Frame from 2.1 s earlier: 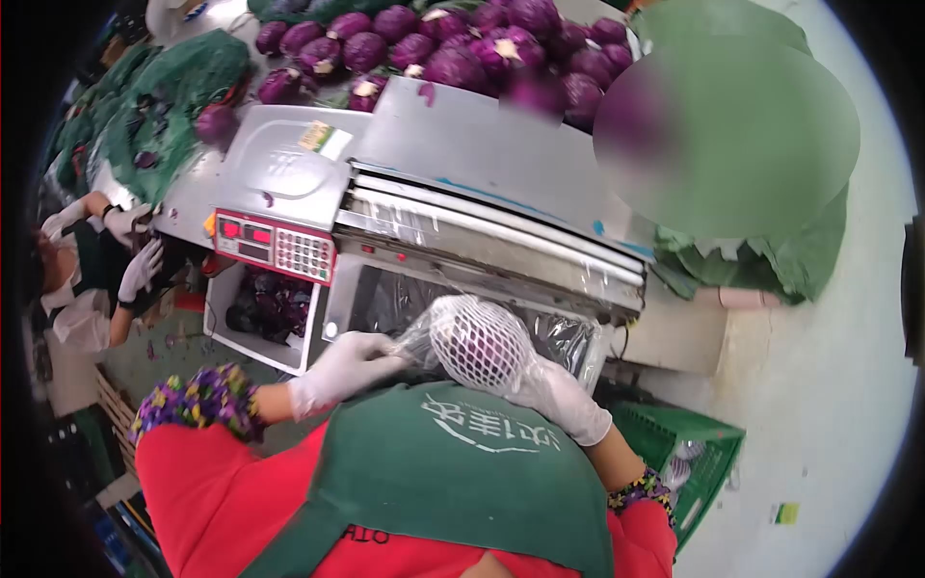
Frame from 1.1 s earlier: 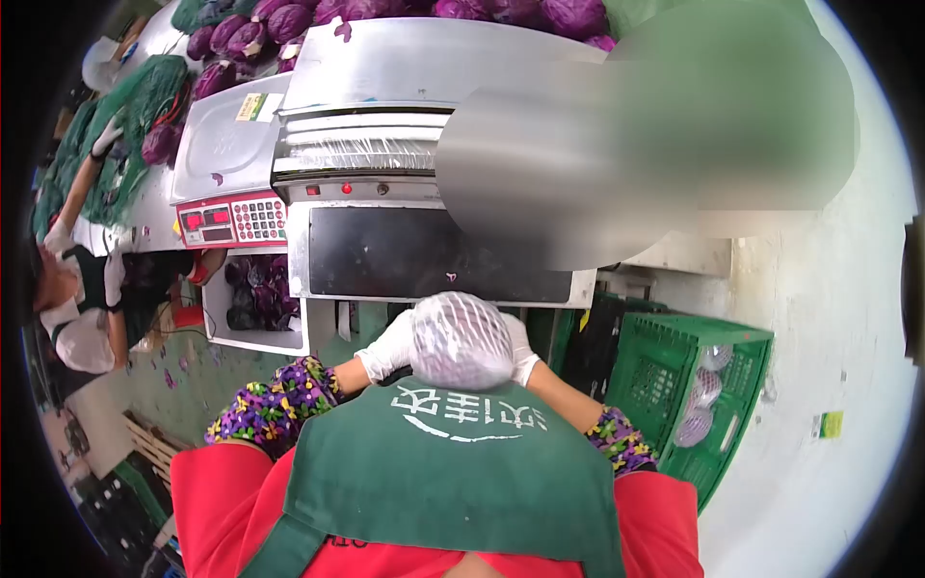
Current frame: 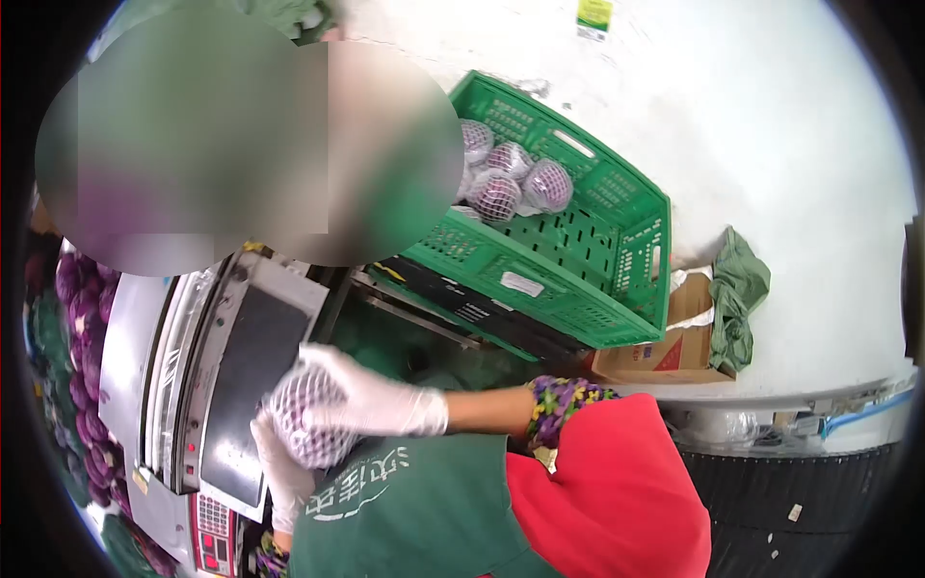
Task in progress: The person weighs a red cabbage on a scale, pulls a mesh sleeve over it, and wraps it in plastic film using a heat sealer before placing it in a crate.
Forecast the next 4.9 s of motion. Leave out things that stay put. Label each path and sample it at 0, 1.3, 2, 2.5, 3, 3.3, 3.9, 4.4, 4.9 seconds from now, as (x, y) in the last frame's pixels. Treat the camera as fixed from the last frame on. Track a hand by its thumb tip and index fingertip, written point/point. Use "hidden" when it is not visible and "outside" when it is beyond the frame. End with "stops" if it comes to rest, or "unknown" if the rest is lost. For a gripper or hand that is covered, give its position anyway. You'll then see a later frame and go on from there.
red cabbage: hidden (156, 567) (119, 535) (119, 494) (146, 503) (138, 498) stops
white foam mesh sleeve: hidden hidden hidden hidden hidden hidden (167, 426) (216, 564) (124, 478)
left hand: (246, 423)/(278, 393) (147, 557)/outside unknown
right hand: (316, 407)/(305, 356) (290, 151)/(301, 132) (99, 444)/(87, 440) (135, 231)/(133, 229) (261, 123)/(254, 118) (246, 119)/(241, 116) (137, 431)/(143, 427) (148, 513)/(144, 504) (140, 514)/(133, 499)

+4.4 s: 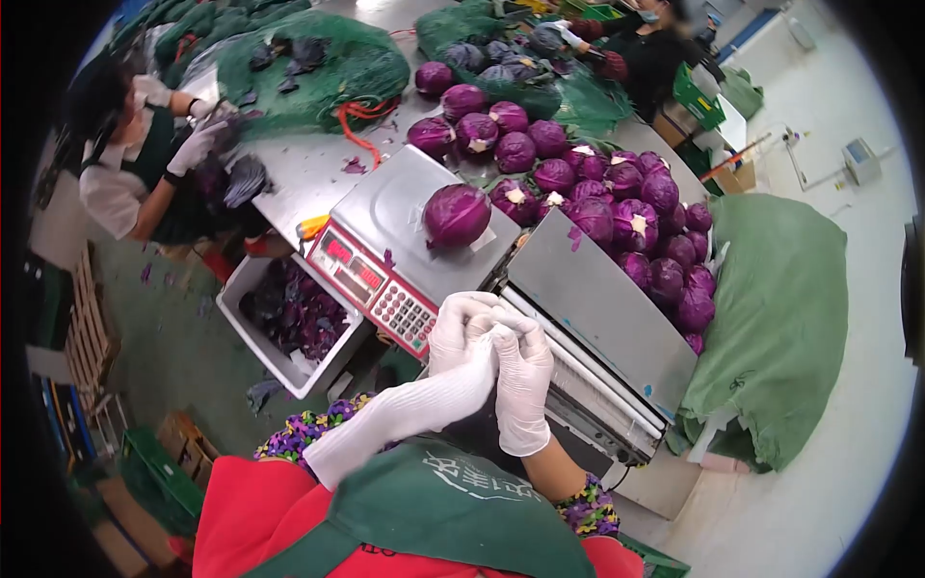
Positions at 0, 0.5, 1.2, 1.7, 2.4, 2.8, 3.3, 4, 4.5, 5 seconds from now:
red cabbage: (457, 215) (457, 215) (457, 215) (457, 215) (457, 215) (457, 215) (457, 215) (432, 282) (531, 393) (630, 328)
white foam mesh sleeve: (412, 409) (576, 373) (511, 479) (550, 372) (542, 377) (453, 359) (432, 281) (423, 282) (537, 407) (633, 340)
left hand: (496, 324)/(497, 312) (474, 251)/(492, 275) (478, 478)/(512, 460) (545, 360)/(547, 346) (477, 273)/(474, 269) (449, 241)/(446, 244) (428, 279)/(444, 279) (391, 232)/(432, 240) (507, 306)/(517, 290) (655, 293)/(650, 291)
right hand: (497, 329)/(501, 317) (476, 272)/(491, 263) (401, 391)/(392, 387) (590, 361)/(576, 338) (488, 281)/(480, 269) (459, 254)/(458, 247) (532, 222)/(522, 228) (489, 227)/(464, 244) (588, 381)/(542, 364) (663, 316)/(644, 307)

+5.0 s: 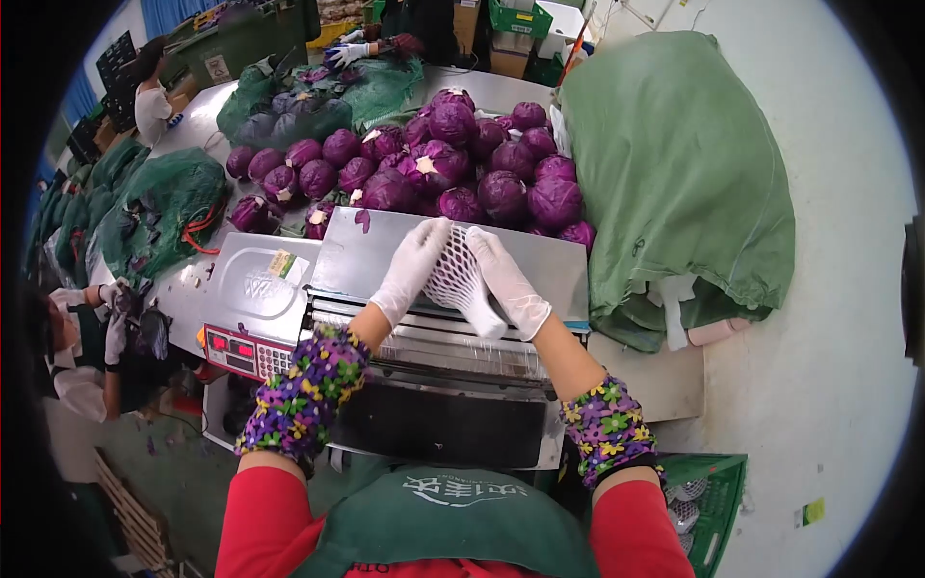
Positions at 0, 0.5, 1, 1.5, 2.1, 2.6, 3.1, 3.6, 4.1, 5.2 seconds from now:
red cabbage: (452, 266) (447, 270) (447, 270) (450, 271) (454, 409) (465, 438) (476, 462) (463, 452) (436, 502) (673, 507)
white foam mesh sleeve: (460, 276) (451, 276) (451, 276) (449, 269) (451, 411) (464, 440) (474, 464) (460, 454) (439, 506) (673, 507)
left hand: (439, 220)/(446, 220) (385, 250)/(384, 218) (356, 323)/(366, 315) (399, 323)/(418, 231) (459, 408)/(476, 405) unknown
right hand: (474, 234)/(466, 236) (515, 282)/(522, 241) (520, 351)/(517, 346) (465, 237)/(466, 222) (490, 355)/(487, 331) unknown

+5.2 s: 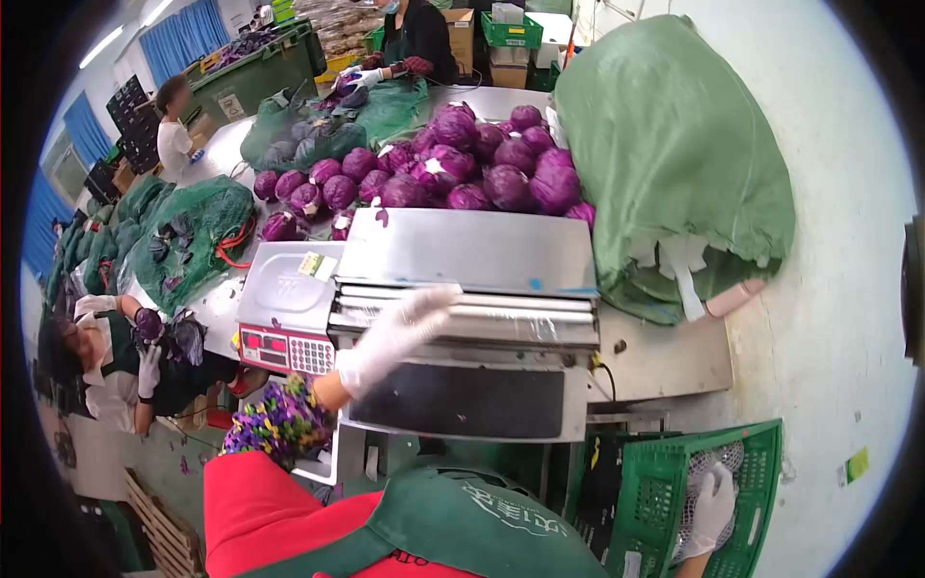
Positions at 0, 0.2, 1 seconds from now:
red cabbage with pale stem: (441, 169) (441, 169) (311, 200)
left hand: (447, 318)/(454, 292) (422, 195)/(402, 145) (319, 198)/(305, 158)
right hand: (712, 478)/(721, 465) (690, 419)/(698, 404) (681, 276)/(687, 271)

